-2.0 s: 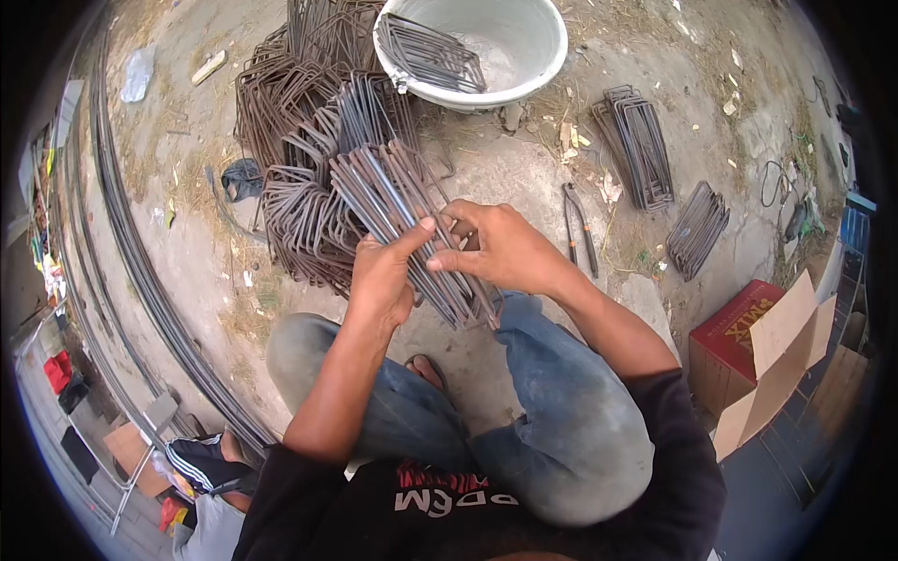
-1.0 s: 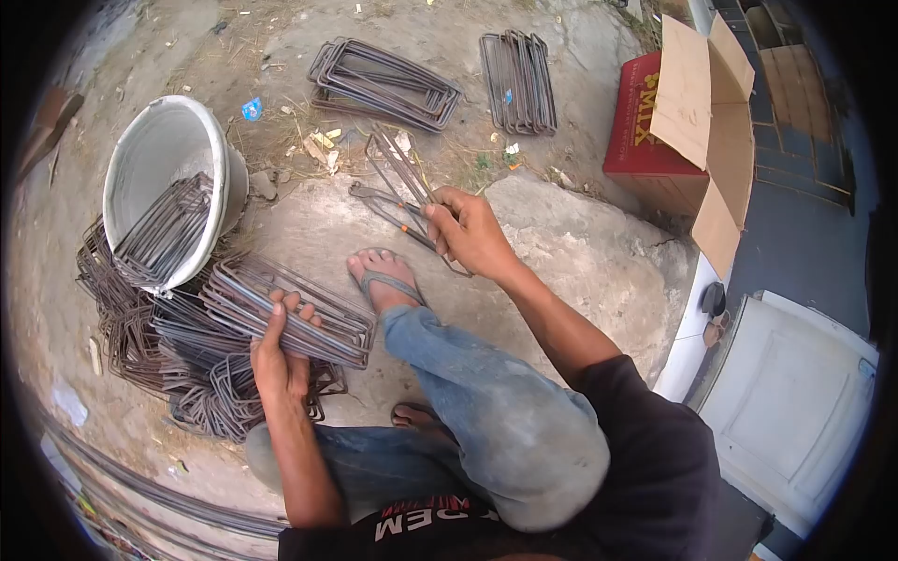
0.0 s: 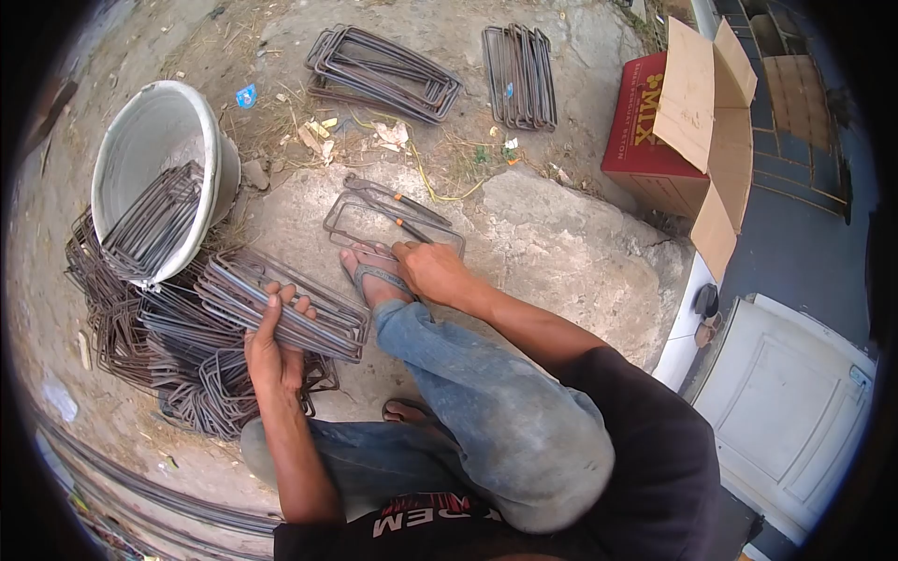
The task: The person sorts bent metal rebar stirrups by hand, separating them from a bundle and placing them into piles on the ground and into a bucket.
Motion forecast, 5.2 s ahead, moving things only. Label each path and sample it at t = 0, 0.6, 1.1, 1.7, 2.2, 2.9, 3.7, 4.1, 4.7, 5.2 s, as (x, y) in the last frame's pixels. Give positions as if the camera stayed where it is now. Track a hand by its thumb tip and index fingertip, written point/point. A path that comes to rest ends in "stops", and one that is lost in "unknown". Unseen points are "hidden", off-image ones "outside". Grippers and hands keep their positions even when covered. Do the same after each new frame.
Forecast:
bundle of rebar stirrups: (282, 306) (273, 310) (268, 306) (269, 305) (269, 305) (269, 306) (269, 307) (273, 305) (271, 304) (260, 293)
rectangular rebar stirrup: (394, 229) (384, 241) (384, 241) (384, 241) (384, 241) (384, 241) (385, 238) (397, 246) (582, 69) hidden
right hand: (401, 267)/(404, 258) (545, 97)/(556, 100) (535, 101)/(547, 108) (526, 99)/(543, 109) (515, 97)/(540, 106) (499, 102)/(545, 96) (409, 275)/(407, 261) (437, 275)/(435, 270) (594, 93)/(587, 103) (425, 140)/(425, 136)

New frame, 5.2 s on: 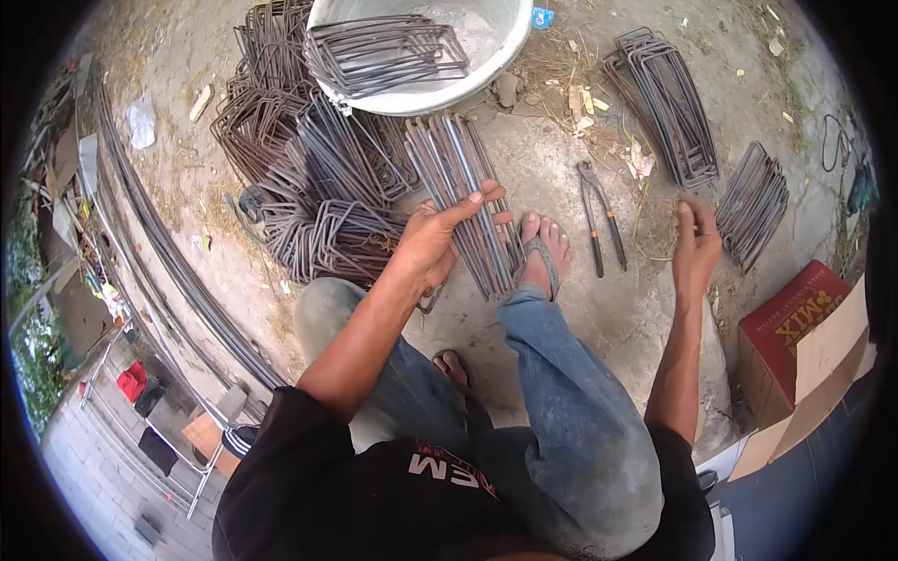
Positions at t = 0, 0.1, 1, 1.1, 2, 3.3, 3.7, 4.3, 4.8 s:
bundle of rebar stirrups: (463, 203) (465, 207) (475, 220) (478, 219) (467, 207) (461, 202) (464, 211) (458, 218) (464, 206)
rectangular rebar stirrup: hidden hidden hidden hidden hidden hidden hidden (502, 203) (758, 260)
left hand: (477, 196)/(488, 188) (482, 205)/(493, 195) (487, 211)/(492, 202) (489, 213)/(494, 202) (479, 200)/(493, 188) (471, 197)/(487, 186) (484, 202)/(497, 195) (492, 210)/(487, 219) (450, 185)/(459, 187)
right hand: (682, 208)/(679, 201) (533, 250)/(535, 237) (796, 299)/(786, 298) (803, 278)/(796, 280) (500, 242)/(501, 235) (498, 259)/(502, 246) (504, 246)/(503, 243) (526, 251)/(523, 258) (765, 291)/(752, 290)

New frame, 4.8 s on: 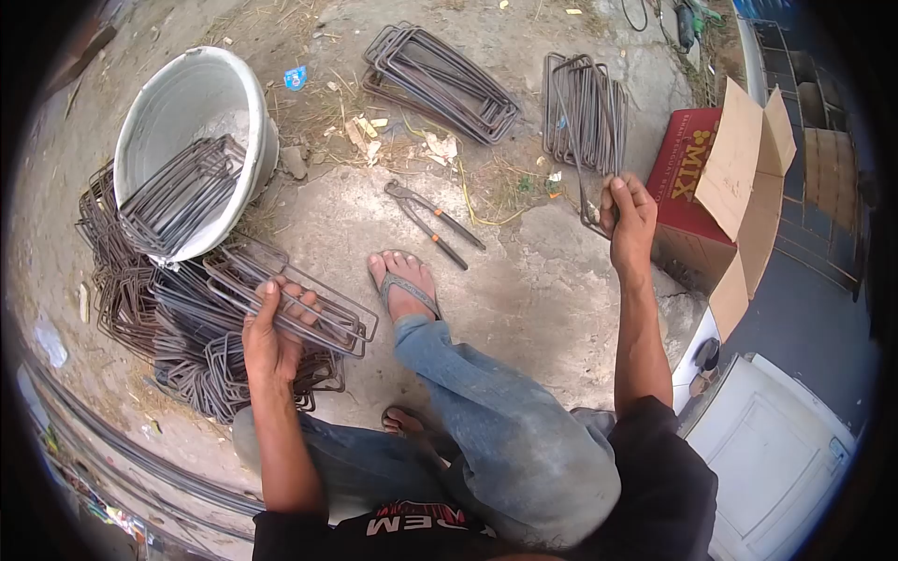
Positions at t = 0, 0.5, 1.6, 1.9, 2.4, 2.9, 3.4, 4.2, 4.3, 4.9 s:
bundle of rebar stirrups: (290, 295) (294, 292) (289, 292) (267, 316) (219, 377) (218, 382) (186, 432) (225, 420) (219, 412) (239, 357)
rectangular rebar stirrup: (589, 157) (617, 117) (618, 114) hidden hidden hidden hidden hidden hidden hidden
left hand: (268, 285)/(279, 282) (280, 284)/(292, 280) (279, 280)/(292, 269) (244, 302)/(262, 298) (193, 378)/(201, 346) (202, 384)/(212, 350) (176, 432)/(168, 406) (201, 420)/(212, 386) (198, 417)/(210, 380) (216, 361)/(238, 323)
right hand: (615, 179)/(602, 187) (614, 136)/(618, 140) (609, 123)/(619, 123) (570, 130)/(585, 119) (273, 310)/(274, 296) (258, 383)/(251, 344) (283, 290)/(283, 283) (264, 429)/(266, 413) (265, 426)/(268, 411) (290, 370)/(288, 356)

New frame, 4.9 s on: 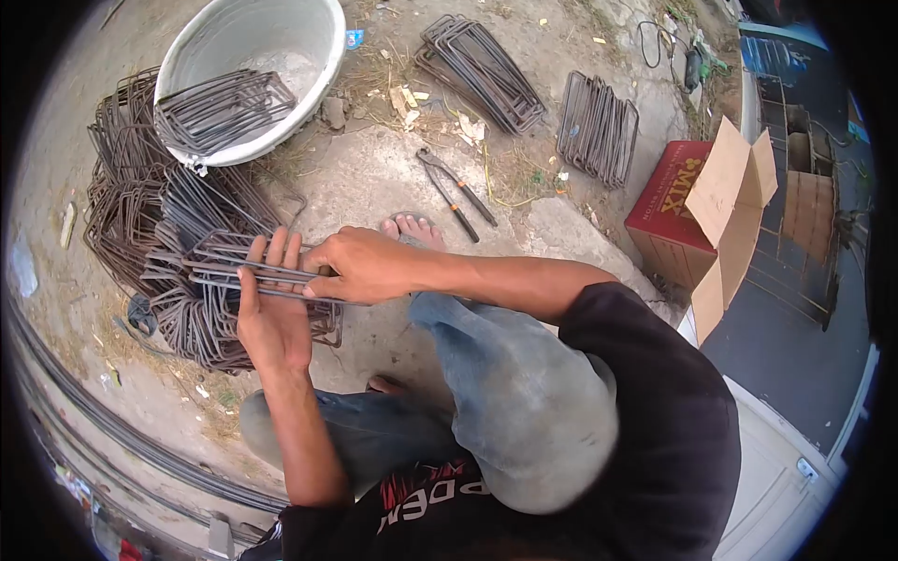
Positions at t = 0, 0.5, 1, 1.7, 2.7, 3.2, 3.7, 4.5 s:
bundle of rebar stirrups: (260, 269) (353, 252) (378, 243) (352, 238) (419, 9) (435, 66) (567, 15) (504, 43)
rectangular rebar stirrup: hidden hidden (397, 206) (602, 163) (533, 36) (533, 36) (533, 36) hidden
left hand: (234, 267)/(263, 237) (315, 239)/(340, 220) (343, 224)/(364, 215) (309, 226)/(337, 227) outside/(463, 7) (433, 26)/(482, 63) (251, 107)/(276, 114) (86, 269)/(98, 251)
right hand: (317, 289)/(313, 278) (385, 282)/(379, 275) (439, 233)/(435, 226) (610, 190)/(600, 193) (480, 47)/(475, 33) (485, 102)/(477, 97) (575, 24)/(573, 24) (283, 273)/(272, 258)

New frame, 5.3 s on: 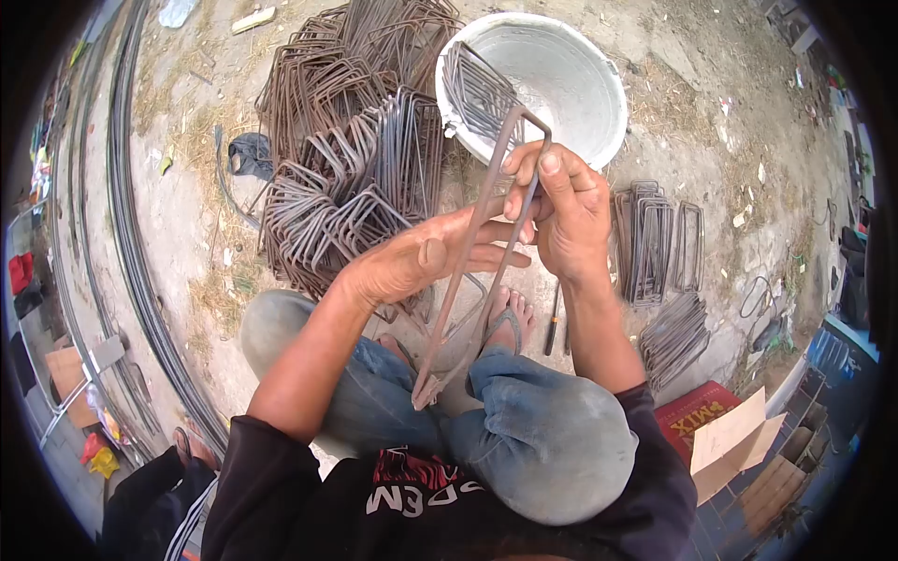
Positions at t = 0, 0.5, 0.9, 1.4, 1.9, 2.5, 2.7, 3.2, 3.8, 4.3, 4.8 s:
rusty rebar stirrup: (480, 259) (316, 153) (382, 136) (428, 169) (446, 165) (399, 145) (450, 154) (459, 158) (411, 177) (432, 178) (422, 168)
grey rebar stirrup: hidden (482, 99) (588, 101) (472, 154) (484, 146) (500, 141) (479, 147) (474, 146) (526, 129) (480, 165) (427, 166)
left hand: (432, 239)/(520, 200) (311, 136)/(367, 101) (393, 123)/(420, 105) (423, 131)/(502, 133) (473, 147)/(487, 123) (422, 120)/(440, 107) (481, 160)/(472, 123) (480, 169)/(480, 176) (409, 142)/(432, 155) (414, 116)/(464, 138) (418, 147)/(437, 140)
right hand: (553, 152)/(521, 177) (491, 119)/(488, 113) (660, 60)/(640, 59) (511, 88)/(498, 93) (495, 99)/(490, 103) (530, 79)/(520, 77) (479, 88)/(476, 86) (461, 119)/(450, 131) (593, 138)/(593, 125) (551, 176)/(544, 163) (475, 242)/(458, 202)

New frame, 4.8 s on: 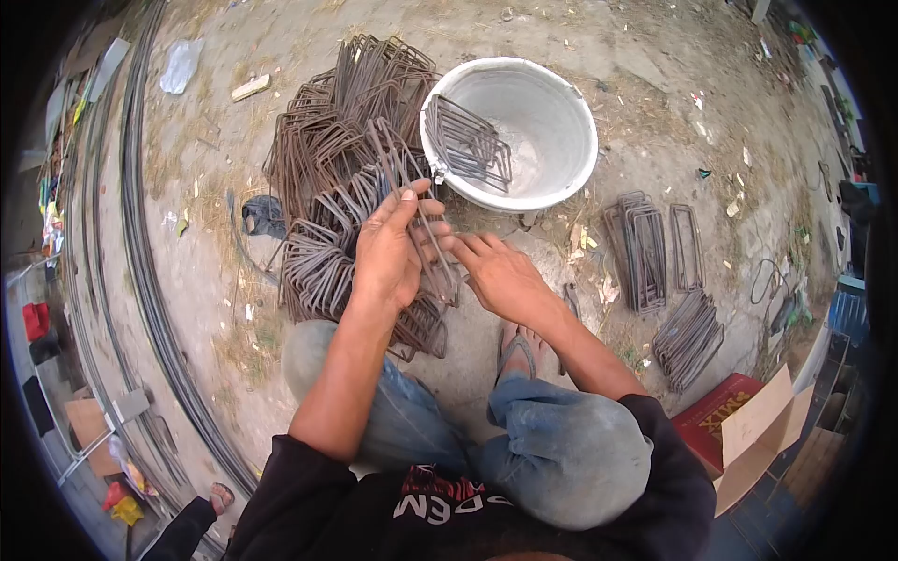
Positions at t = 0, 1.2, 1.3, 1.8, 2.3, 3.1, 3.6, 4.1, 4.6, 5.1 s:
rusty rebar stirrup: (415, 213) (290, 226) (292, 225) (380, 223) (391, 231) (360, 221) (374, 220) (389, 219) (364, 227) (332, 231)
dark rebar stirrup: hidden (418, 268) (422, 269) (450, 204) (401, 223) (372, 213) (386, 212) hidden hidden hidden
dark rebar stirrup: hidden hidden hidden hidden hidden (466, 149) (521, 131) (407, 209) (378, 220) hidden
left hand: (409, 196)/(425, 187) (271, 204)/(282, 184) (273, 202)/(286, 181) (370, 193)/(389, 178) (396, 202)/(401, 190) (362, 195)/(373, 187) (371, 193)/(384, 182) (386, 192)/(404, 185) (340, 195)/(355, 183) (300, 202)/(313, 187)
right hand: (472, 273)/(452, 239) (438, 256)/(443, 250) (452, 263)/(456, 257) (471, 212)/(482, 211) (430, 228)/(424, 213) (471, 157)/(460, 146) (544, 116)/(540, 122) (454, 291)/(452, 282) (468, 261)/(465, 243) (432, 268)/(439, 262)

